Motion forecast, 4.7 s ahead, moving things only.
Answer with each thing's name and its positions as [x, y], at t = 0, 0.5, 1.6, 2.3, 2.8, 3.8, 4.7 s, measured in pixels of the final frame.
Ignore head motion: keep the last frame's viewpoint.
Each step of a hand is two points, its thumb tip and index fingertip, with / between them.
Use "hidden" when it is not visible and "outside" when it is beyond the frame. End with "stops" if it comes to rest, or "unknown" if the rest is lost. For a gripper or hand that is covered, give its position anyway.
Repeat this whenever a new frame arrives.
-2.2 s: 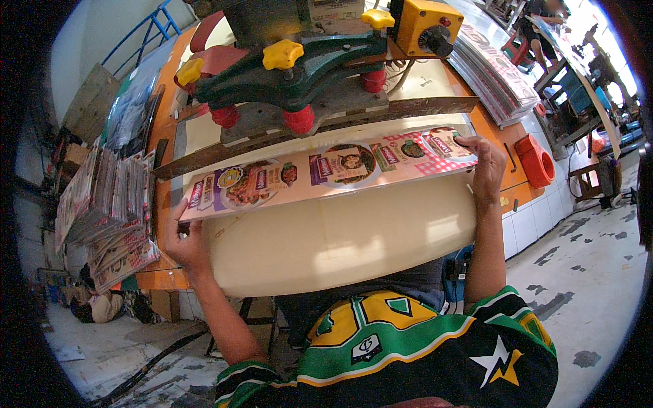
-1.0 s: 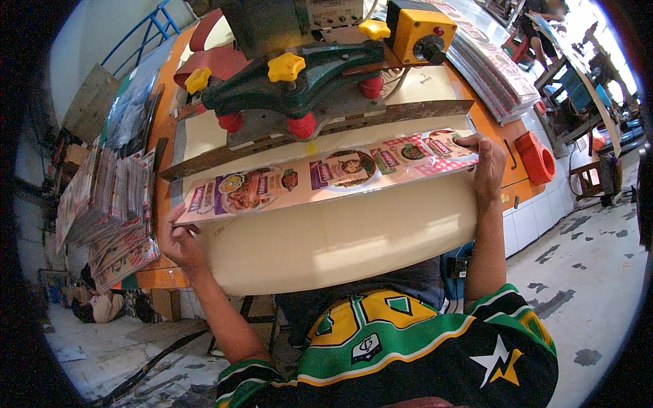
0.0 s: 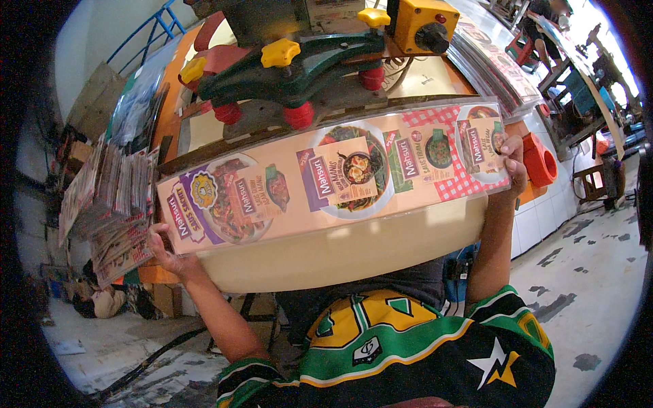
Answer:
long printed food-advert strip in clear plastic sleeve: [332, 173] [331, 173] [338, 193] [335, 204] [322, 191] [353, 205] [341, 236]
left hand: [152, 234]/[162, 229] [165, 232]/[160, 225] [166, 230]/[148, 205] [183, 219]/[174, 201] [175, 233]/[159, 218] [170, 255]/[178, 245] [161, 292]/[176, 275]
right hand: [514, 163]/[503, 153] [512, 167]/[507, 111] [516, 154]/[491, 141] [478, 139]/[458, 142] [462, 142]/[456, 148] [498, 154]/[487, 165] [488, 161]/[440, 165]

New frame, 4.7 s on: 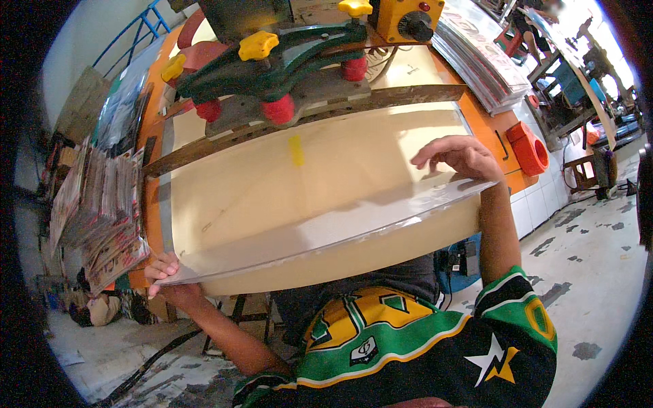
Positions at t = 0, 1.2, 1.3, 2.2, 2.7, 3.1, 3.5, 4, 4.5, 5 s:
long printed food-advert strip in clear plastic sleeve: [329, 231] [325, 248] [323, 248] [323, 244] [322, 245] [322, 242] [323, 236] [328, 234] stops
left hand: [150, 296]/[165, 277] [144, 295]/[160, 276] [145, 295]/[161, 276] [141, 290]/[159, 275] [141, 292]/[158, 275] [141, 294]/[158, 274] [139, 283]/[158, 263] stops
right hand: [476, 148]/[426, 155] [360, 182]/[339, 140] [362, 184]/[340, 142] [389, 177]/[372, 153] [394, 171]/[381, 157] [406, 169]/[393, 159] [457, 155]/[446, 157] [486, 173]/[495, 177] [481, 172]/[493, 178] [481, 137]/[483, 145]

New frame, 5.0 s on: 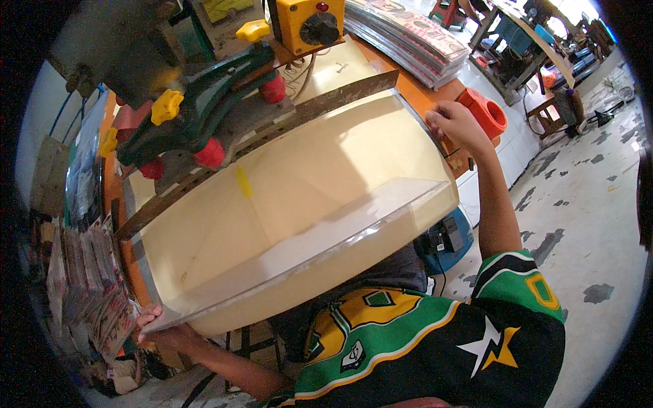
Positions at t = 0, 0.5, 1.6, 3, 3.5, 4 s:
right hand: [428, 115]/[433, 123] [395, 74]/[384, 67] [394, 84]/[396, 90] [401, 103]/[405, 100] stops

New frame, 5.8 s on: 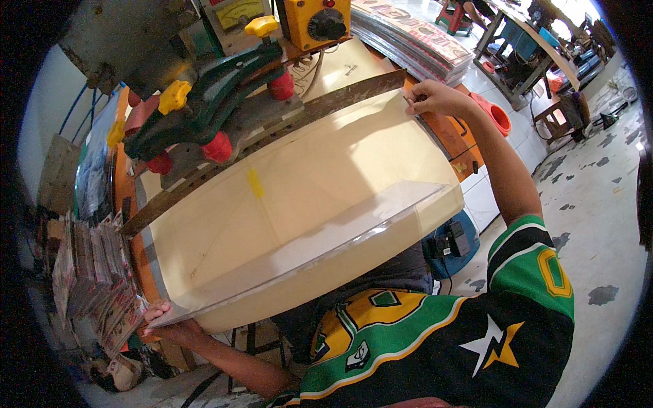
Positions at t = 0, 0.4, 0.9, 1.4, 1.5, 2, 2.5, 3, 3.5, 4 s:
right hand: [411, 112]/[419, 109] [411, 111]/[420, 107] [409, 103]/[417, 109] [406, 106]/[421, 110] [406, 106]/[421, 110] [405, 105]/[422, 109] [406, 106]/[421, 110] [408, 106]/[420, 109] [408, 106]/[422, 108] [417, 111]/[432, 119]

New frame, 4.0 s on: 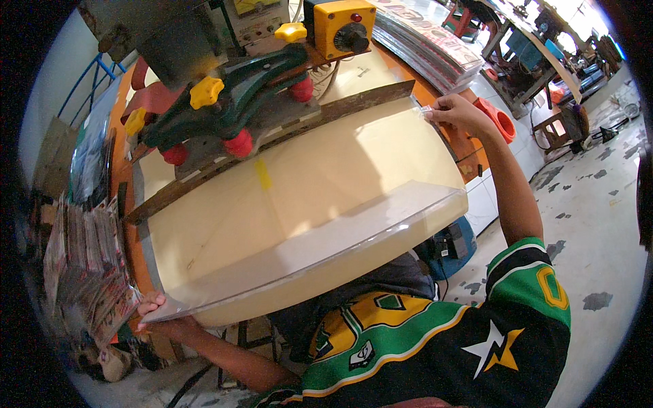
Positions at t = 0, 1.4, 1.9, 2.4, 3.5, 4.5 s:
long printed food-advert strip in clear plastic sleeve: [306, 249] [306, 247] [307, 247] [307, 246] [318, 269] [318, 265]
right hand: [424, 113]/[438, 121] [418, 113]/[436, 116] [418, 112]/[440, 115] [437, 111]/[444, 108] [422, 154]/[428, 122] [401, 110]/[399, 93]

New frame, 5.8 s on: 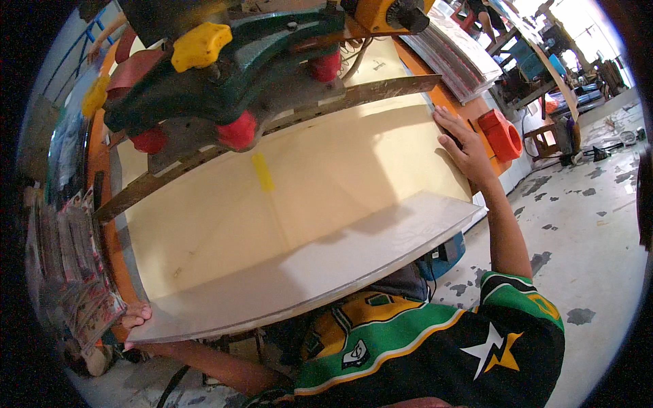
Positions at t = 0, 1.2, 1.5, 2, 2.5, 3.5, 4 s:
long printed food-advert strip in clear plastic sleeve: [314, 271] [283, 228] [278, 230] [265, 230] [268, 259] [281, 249] [264, 257]
left hand: [127, 341]/[141, 324] [125, 293]/[119, 280] [126, 295]/[120, 282] [128, 290]/[123, 281] [133, 337]/[123, 324] [239, 279]/[221, 258] [164, 293]/[142, 277]
right hand: [440, 138]/[438, 116] [446, 155]/[445, 151] [444, 148]/[442, 143] [366, 195]/[362, 176] [353, 208]/[370, 202] [347, 199]/[367, 200] [353, 197]/[373, 200]

